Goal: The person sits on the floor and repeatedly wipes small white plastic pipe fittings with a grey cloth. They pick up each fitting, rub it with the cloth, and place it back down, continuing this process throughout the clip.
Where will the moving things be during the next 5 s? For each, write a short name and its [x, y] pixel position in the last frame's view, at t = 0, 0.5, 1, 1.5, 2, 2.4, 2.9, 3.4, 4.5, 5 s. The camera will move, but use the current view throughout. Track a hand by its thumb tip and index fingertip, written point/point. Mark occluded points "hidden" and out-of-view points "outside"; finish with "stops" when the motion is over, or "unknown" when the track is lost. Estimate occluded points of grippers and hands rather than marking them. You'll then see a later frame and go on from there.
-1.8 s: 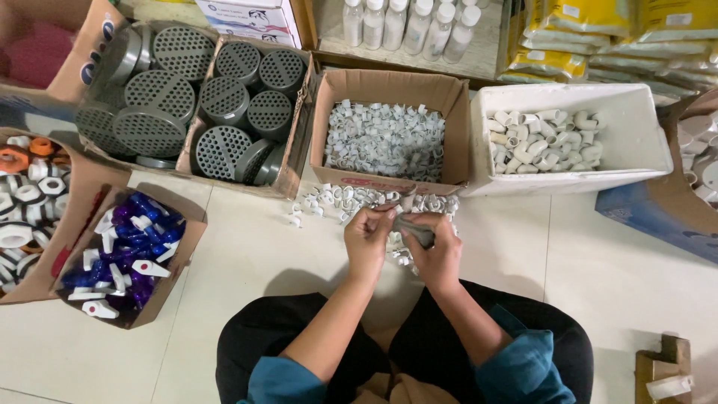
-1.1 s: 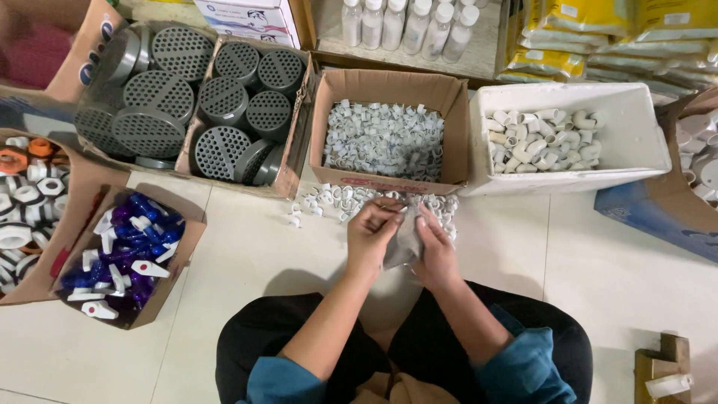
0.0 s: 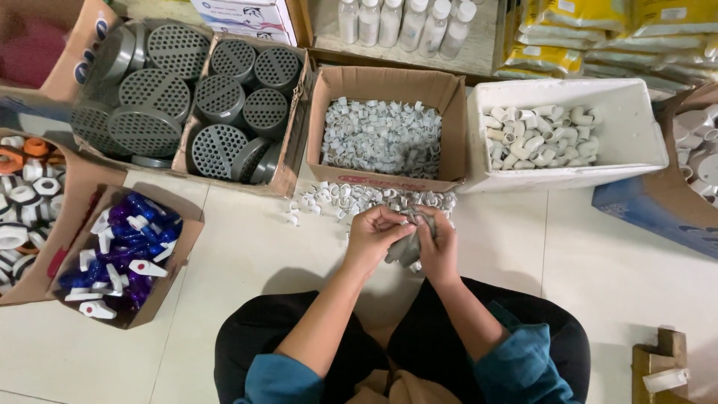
grey cloth: [406, 245] [401, 242] [411, 230] [411, 235] [413, 229] [412, 173] [418, 262] [403, 265] [425, 253] [416, 264]
small white plastic fitting: [406, 221] [404, 213] [402, 212] [405, 212] [429, 203] [438, 148] hidden hidden hidden hidden
small white plastic fitting: hidden hidden hidden hidden hidden [358, 227] [374, 222] [397, 230] [389, 221] [402, 235]
left hand: [415, 228]/[407, 220] [406, 213]/[397, 210] [395, 213]/[393, 210] [399, 212]/[397, 208] [388, 215]/[372, 210] [372, 245]/[367, 242] [386, 240]/[376, 216] [409, 247]/[394, 223] [401, 233]/[387, 218] [414, 240]/[399, 236]
right hand: [421, 219]/[414, 209] [402, 226]/[415, 220] [404, 219]/[418, 215] [422, 205]/[415, 209] [414, 201]/[421, 200] [431, 152]/[431, 156] [424, 238]/[429, 231] [411, 241]/[398, 235] [417, 240]/[425, 235] [425, 243]/[422, 233]

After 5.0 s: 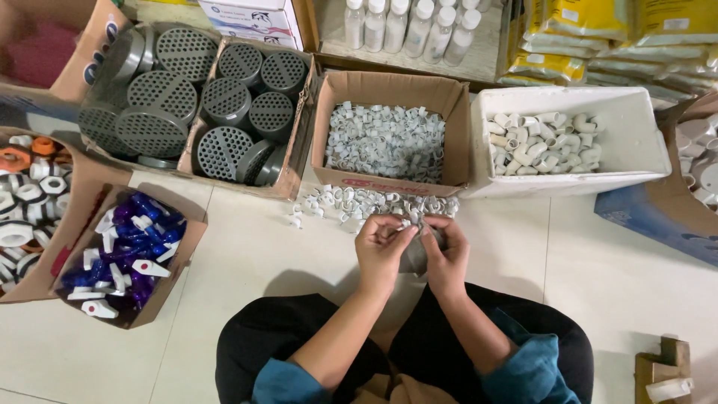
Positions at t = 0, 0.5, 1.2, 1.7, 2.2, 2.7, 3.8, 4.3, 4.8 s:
grey cloth: [416, 252] [413, 255] [423, 262] [435, 255] [436, 231] [417, 257] [427, 260] [418, 248] [409, 262]
small white plastic fitting: [404, 224] [413, 216] [434, 222] [411, 216] [410, 217] [413, 212] hidden hidden hidden
small white plastic fitting: hidden hidden hidden hidden hidden hidden [372, 224] [410, 222] [423, 223]
left hand: [415, 229]/[400, 225] [411, 219]/[403, 211] [420, 237]/[418, 217] [413, 224]/[397, 209] [410, 223]/[403, 212] [410, 218]/[403, 211] [390, 245]/[386, 239] [408, 232]/[412, 212] [420, 227]/[417, 212]
right hand: [425, 232]/[423, 223] [415, 230]/[417, 223] [421, 234]/[418, 229] [423, 231]/[427, 225] [429, 214]/[432, 209] [420, 220]/[411, 209] [433, 225]/[431, 215] [419, 233]/[425, 218] [402, 237]/[394, 225]

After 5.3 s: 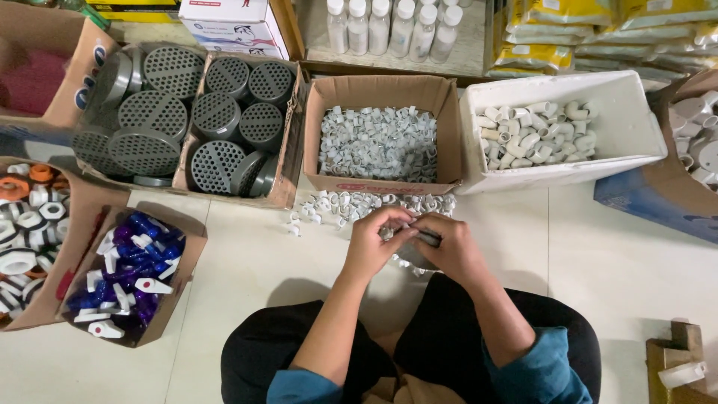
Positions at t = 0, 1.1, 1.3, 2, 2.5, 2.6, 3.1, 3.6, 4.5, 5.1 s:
grey cloth: [417, 249] [421, 226] [406, 261] [426, 230] [420, 232] [425, 226] [419, 237] [429, 199] [410, 252] [413, 249]
small white plastic fitting: [406, 226] [404, 215] [404, 221] [410, 230] [403, 218] [405, 213] [402, 208] hidden hidden hidden
small white plastic fitting: hidden hidden hidden hidden hidden hidden hidden [371, 212] [376, 215] [400, 227]
left hand: [417, 230]/[412, 220] [406, 220]/[400, 218] [402, 218]/[400, 219] [420, 231]/[419, 220] [397, 220]/[400, 217] [398, 215]/[399, 211] [404, 213]/[405, 214] [385, 217]/[370, 207] [384, 220]/[376, 210] [403, 230]/[399, 224]
right hand: [416, 242]/[412, 232] [425, 219]/[426, 204] [405, 233]/[400, 220] [430, 210]/[432, 200] [410, 220]/[413, 228] [420, 217]/[428, 213] [419, 224]/[413, 193] [420, 174]/[425, 156] [409, 238]/[415, 231] [408, 233]/[423, 214]

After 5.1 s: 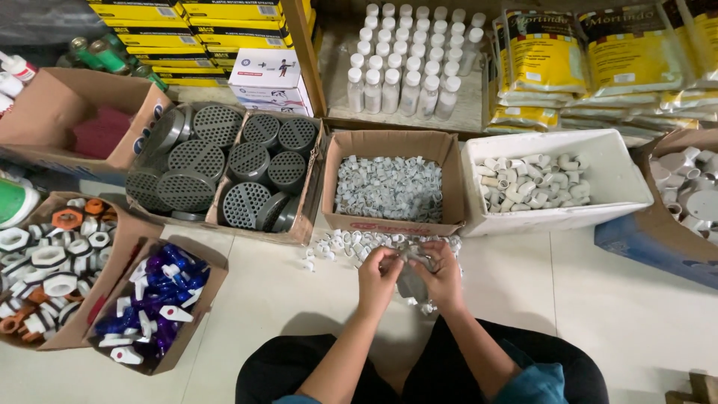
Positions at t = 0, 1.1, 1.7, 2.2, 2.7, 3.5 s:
grey cloth: [413, 277] [414, 276] [417, 284] [421, 290] [417, 291] [417, 285]
small white plastic fitting: [402, 256] [402, 254] [401, 257] [404, 252] [392, 243] [398, 265]
left hand: [404, 260]/[400, 254] [402, 260]/[401, 251] [404, 262]/[400, 256] [406, 260]/[404, 256] [396, 254]/[393, 249] [404, 280]/[404, 237]
right hand: [408, 262]/[423, 245] [410, 260]/[405, 248] [409, 261]/[408, 256] [406, 268]/[410, 264] [405, 280]/[406, 266] [402, 264]/[400, 258]

